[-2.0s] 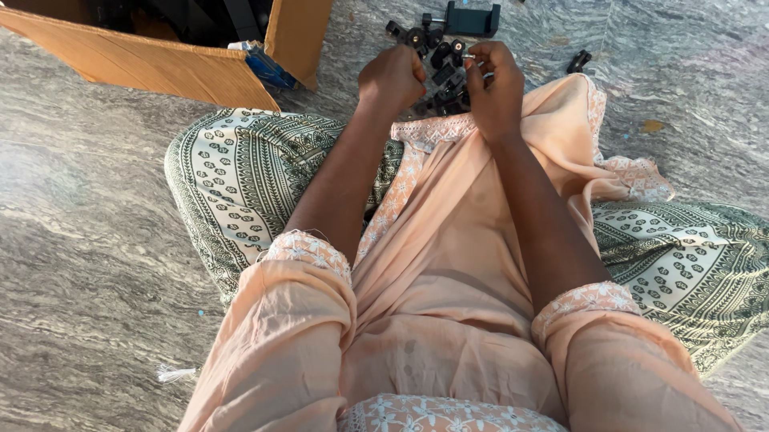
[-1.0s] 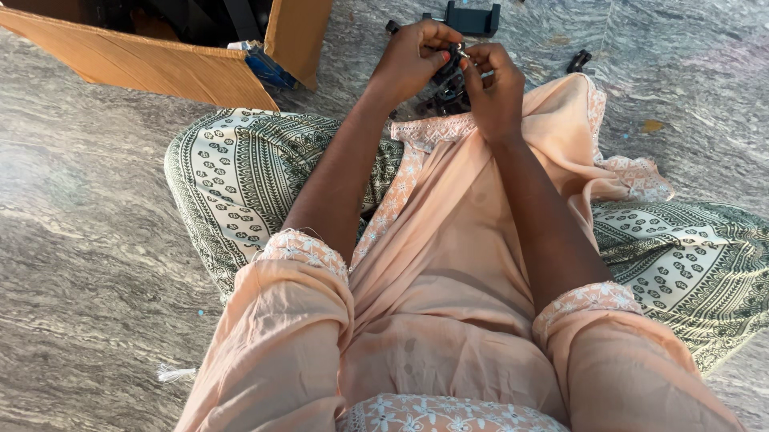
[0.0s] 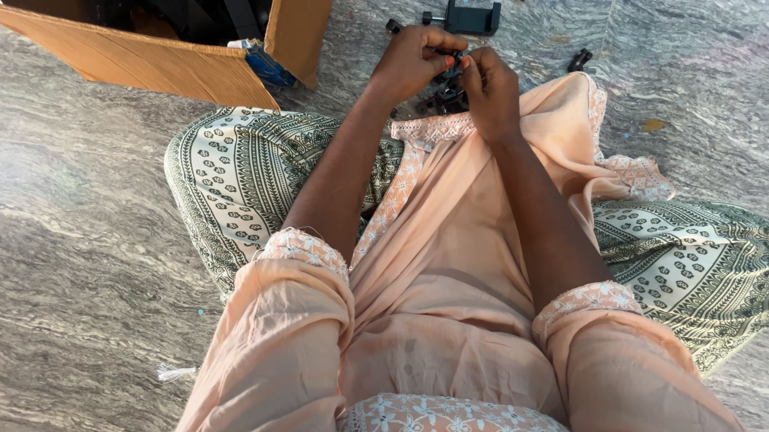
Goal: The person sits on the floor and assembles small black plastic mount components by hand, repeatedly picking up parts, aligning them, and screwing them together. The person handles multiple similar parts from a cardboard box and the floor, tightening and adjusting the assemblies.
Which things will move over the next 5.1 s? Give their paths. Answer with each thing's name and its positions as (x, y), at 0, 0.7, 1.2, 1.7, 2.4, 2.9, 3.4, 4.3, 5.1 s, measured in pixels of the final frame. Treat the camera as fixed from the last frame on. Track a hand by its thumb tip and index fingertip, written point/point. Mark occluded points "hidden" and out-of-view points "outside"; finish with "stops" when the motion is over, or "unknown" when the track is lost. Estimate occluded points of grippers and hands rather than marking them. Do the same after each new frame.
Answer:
small black plastic mount adapter: (457, 59) (460, 62) (448, 53) (446, 48) (417, 76) (414, 74) hidden hidden hidden
left hand: (450, 60)/(461, 42) (455, 61)/(464, 46) (439, 40)/(446, 29) (443, 52)/(443, 34) (415, 93)/(386, 44) (386, 111)/(382, 96) (417, 59)/(406, 52) (440, 86)/(449, 76) (443, 89)/(451, 64)
right hand: (467, 61)/(465, 69) (471, 55)/(470, 79) (472, 55)/(470, 63) (469, 56)/(466, 60) (494, 44)/(487, 55) (503, 39)/(492, 53) (493, 46)/(486, 58) (470, 57)/(467, 69) (485, 49)/(483, 62)

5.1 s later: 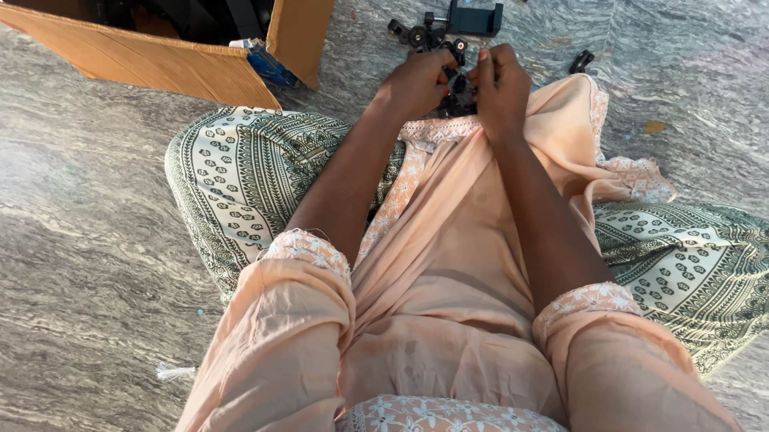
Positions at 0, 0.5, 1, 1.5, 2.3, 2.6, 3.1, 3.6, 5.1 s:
black plastic mount connector: (449, 73) (446, 76) (453, 58) (455, 56) (453, 62) (457, 65) (458, 63) (453, 60) (458, 56)
left hand: (443, 90)/(451, 66) (443, 87)/(450, 64) (439, 55)/(458, 44) (447, 49)/(458, 44) (452, 56)/(460, 47) (456, 58)/(464, 50) (455, 57)/(462, 49) (450, 51)/(454, 31) (454, 58)/(456, 32)
right hand: (485, 51)/(483, 63) (480, 52)/(474, 62) (490, 47)/(478, 58) (465, 61)/(471, 51) (462, 62)/(467, 58) (468, 56)/(467, 73) (473, 52)/(473, 59) (467, 60)/(469, 53) (473, 54)/(477, 68)

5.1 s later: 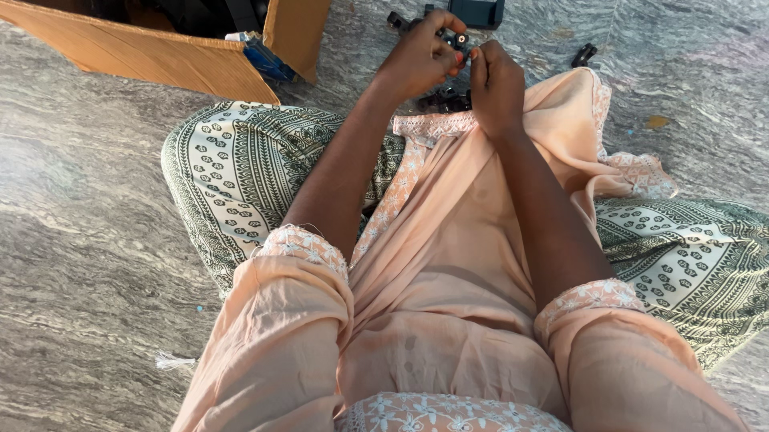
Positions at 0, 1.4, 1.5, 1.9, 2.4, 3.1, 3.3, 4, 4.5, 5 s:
black plastic mount connector: (460, 53) hidden hidden (458, 46) (457, 44) (461, 46) (461, 48) (464, 40) (461, 59) (439, 82)
left hand: (456, 55)/(459, 28) (458, 51)/(457, 42) (456, 52)/(455, 47) (454, 41)/(451, 43) (450, 46)/(460, 31) (455, 43)/(460, 35) (457, 48)/(460, 38) (464, 46)/(469, 29) (463, 46)/(459, 44) (440, 48)/(440, 67)
right hand: (476, 51)/(480, 64) (465, 56)/(473, 61) (465, 56)/(473, 61) (462, 56)/(468, 54) (463, 55)/(469, 50) (467, 52)/(473, 46) (471, 55)/(473, 51) (482, 49)/(467, 65) (473, 53)/(470, 72) (454, 72)/(460, 66)

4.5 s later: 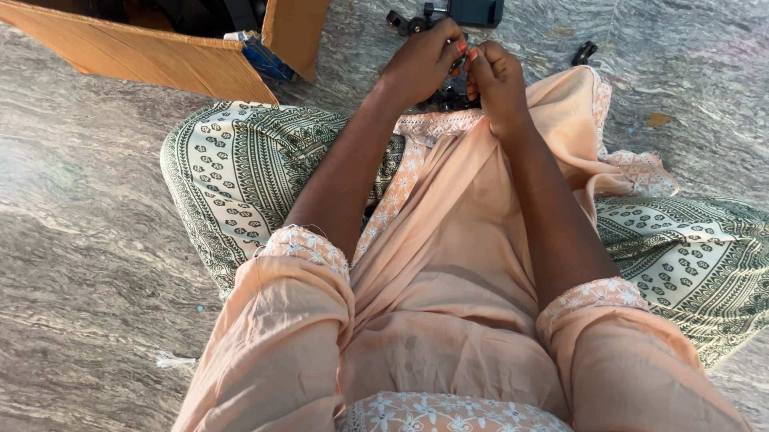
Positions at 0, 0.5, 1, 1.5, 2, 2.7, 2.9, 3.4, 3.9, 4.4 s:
black plastic mount connector: (460, 58) (438, 80) (446, 55) (455, 58) (454, 43) (433, 43) (431, 42) hidden hidden hidden
left hand: (463, 44)/(458, 43) (439, 47)/(440, 65) (448, 40)/(447, 44) (453, 41)/(450, 52) (446, 47)/(451, 30) (443, 49)/(452, 39) (440, 46)/(447, 32) (416, 16)/(410, 4) (416, 17)/(419, 1) (423, 20)/(425, 3)
right hand: (473, 51)/(469, 70) (453, 70)/(460, 65) (454, 63)/(457, 66) (462, 67)/(473, 60) (464, 61)/(466, 51) (475, 56)/(479, 46) (474, 61)/(476, 51) (473, 71)/(469, 58) (496, 65)/(485, 51) (509, 60)/(505, 43)

